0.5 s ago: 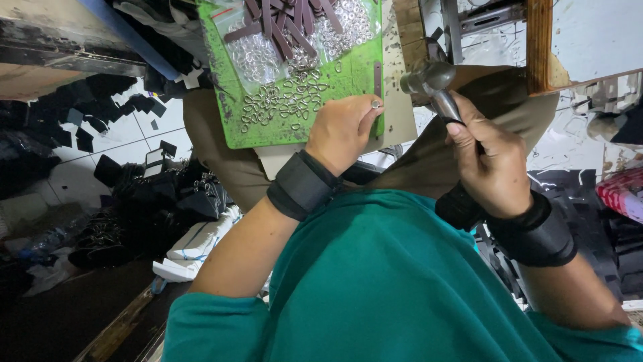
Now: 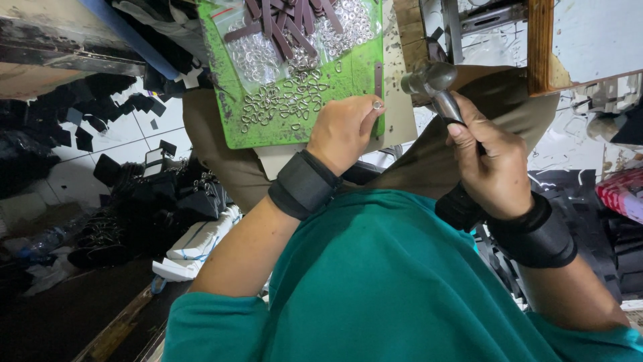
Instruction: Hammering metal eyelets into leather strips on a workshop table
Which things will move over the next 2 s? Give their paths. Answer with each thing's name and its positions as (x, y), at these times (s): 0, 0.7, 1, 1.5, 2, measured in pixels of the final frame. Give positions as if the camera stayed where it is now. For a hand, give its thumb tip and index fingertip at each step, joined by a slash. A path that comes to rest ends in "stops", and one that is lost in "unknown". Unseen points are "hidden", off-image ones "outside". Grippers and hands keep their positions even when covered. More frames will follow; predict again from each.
metal ball-peen hammer: (443, 101) (444, 102) (438, 114) (423, 119) (413, 114)
left hand: (377, 113)/(378, 105) (378, 114)/(375, 118) (377, 113)/(379, 112) (377, 109)/(389, 105) (377, 116)/(379, 113)
right hand: (451, 129)/(452, 95) (452, 130)/(453, 96) (450, 142)/(447, 112) (441, 149)/(437, 116) (436, 143)/(428, 111)

